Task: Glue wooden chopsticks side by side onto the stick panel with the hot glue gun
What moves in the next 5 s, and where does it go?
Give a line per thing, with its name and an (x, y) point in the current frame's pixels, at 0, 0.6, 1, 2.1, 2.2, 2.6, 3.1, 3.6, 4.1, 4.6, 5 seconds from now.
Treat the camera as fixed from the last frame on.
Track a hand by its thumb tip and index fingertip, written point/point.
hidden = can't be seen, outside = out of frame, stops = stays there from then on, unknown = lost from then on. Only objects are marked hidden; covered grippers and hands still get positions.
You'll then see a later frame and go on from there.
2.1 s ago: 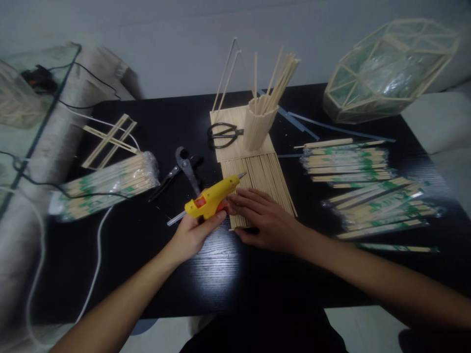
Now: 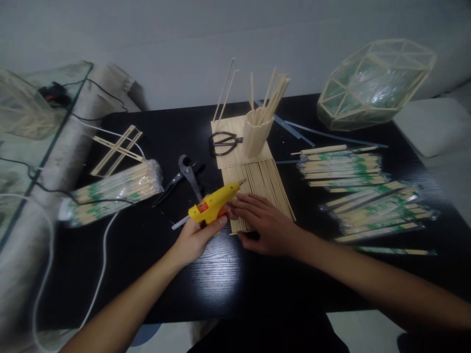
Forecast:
yellow hot glue gun: (212, 202) (189, 209) (195, 218) (160, 183) (159, 183) (160, 177) (179, 205) (197, 215) (202, 217) stops
left hand: (228, 216)/(232, 212) (197, 215)/(203, 231) (204, 222)/(206, 239) (163, 172)/(177, 176) (160, 171)/(175, 172) (158, 168)/(176, 178) (192, 205)/(187, 220) (213, 224)/(205, 234) (216, 225)/(206, 237) stops

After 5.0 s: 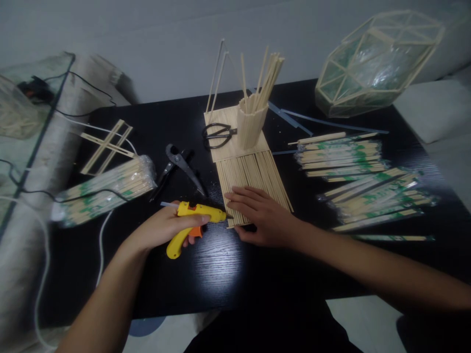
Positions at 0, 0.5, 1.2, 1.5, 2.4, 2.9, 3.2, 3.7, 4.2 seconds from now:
yellow hot glue gun: (197, 213) (197, 213) (197, 215) (194, 212) (169, 195) (194, 202) (197, 202) (199, 202) (180, 204)
left hand: (212, 220)/(202, 234) (211, 221)/(200, 233) (211, 225)/(200, 237) (209, 220)/(199, 232) (182, 199)/(184, 214) (209, 201)/(213, 216) (209, 202)/(215, 216) (211, 202)/(214, 217) (195, 208)/(194, 221)

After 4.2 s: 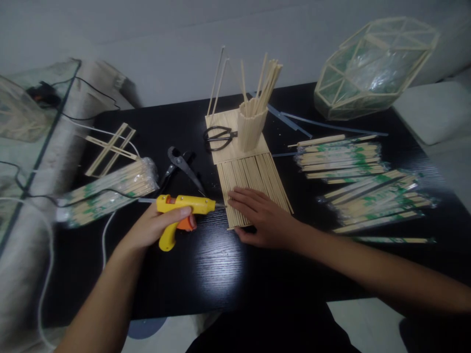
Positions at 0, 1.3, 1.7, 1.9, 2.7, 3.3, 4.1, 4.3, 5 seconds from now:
yellow hot glue gun: (182, 205) (197, 215) (194, 212) (191, 211) (197, 206) (199, 206) (179, 204) (183, 205) (198, 213)
left hand: (196, 210)/(195, 222) (208, 224)/(204, 235) (205, 223)/(201, 234) (203, 224)/(198, 233) (217, 210)/(220, 202) (217, 213)/(219, 204) (195, 213)/(196, 222) (195, 213)/(194, 226) (201, 223)/(196, 230)

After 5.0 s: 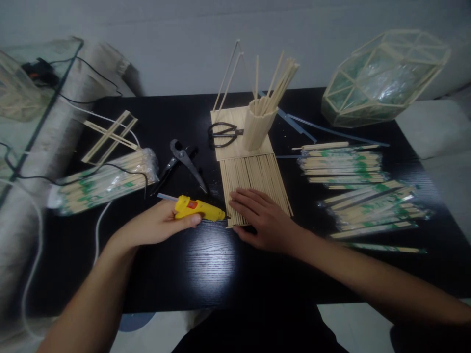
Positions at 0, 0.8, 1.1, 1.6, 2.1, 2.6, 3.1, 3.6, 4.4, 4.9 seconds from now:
left hand: (201, 219)/(194, 226) (206, 221)/(198, 227) (207, 220)/(197, 227) (206, 218)/(197, 226) (207, 216)/(203, 221) (206, 215)/(200, 221) (206, 214)/(205, 218) (207, 215)/(202, 220) (207, 223)/(199, 226) (209, 220)/(198, 224)

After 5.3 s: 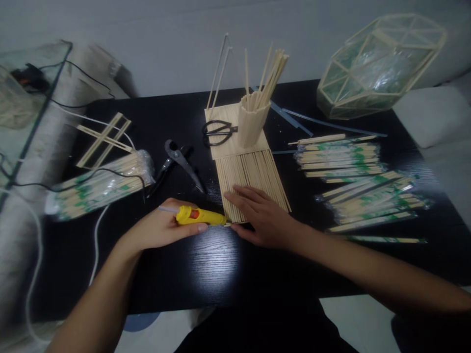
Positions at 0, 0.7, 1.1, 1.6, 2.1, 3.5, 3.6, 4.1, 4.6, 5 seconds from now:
yellow hot glue gun: (199, 216) (177, 200) (188, 197) (195, 199) stops
left hand: (207, 227)/(196, 231) (192, 214)/(188, 214) (209, 201)/(212, 197) (215, 204)/(220, 197) (215, 204)/(222, 194) (216, 205)/(221, 207) (215, 205)/(222, 206) (216, 204)/(223, 194) stops
right hand: (232, 223)/(221, 195) (233, 224)/(222, 193) (234, 223)/(224, 197) (234, 223)/(226, 211) stops

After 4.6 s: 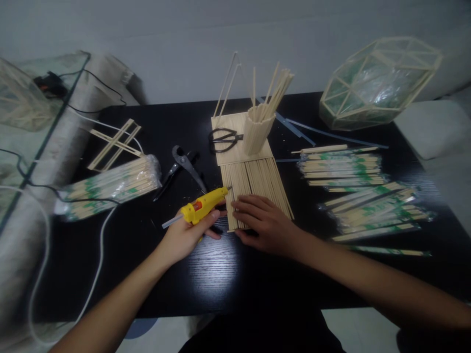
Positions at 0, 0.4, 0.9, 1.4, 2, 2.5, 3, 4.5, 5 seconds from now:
left hand: (222, 211)/(228, 200) (222, 212)/(228, 200) (222, 212)/(228, 201) (222, 211)/(227, 199) (222, 211)/(225, 201) (222, 211)/(227, 202) (222, 211)/(227, 204) (208, 211)/(213, 214) (208, 211)/(207, 224)

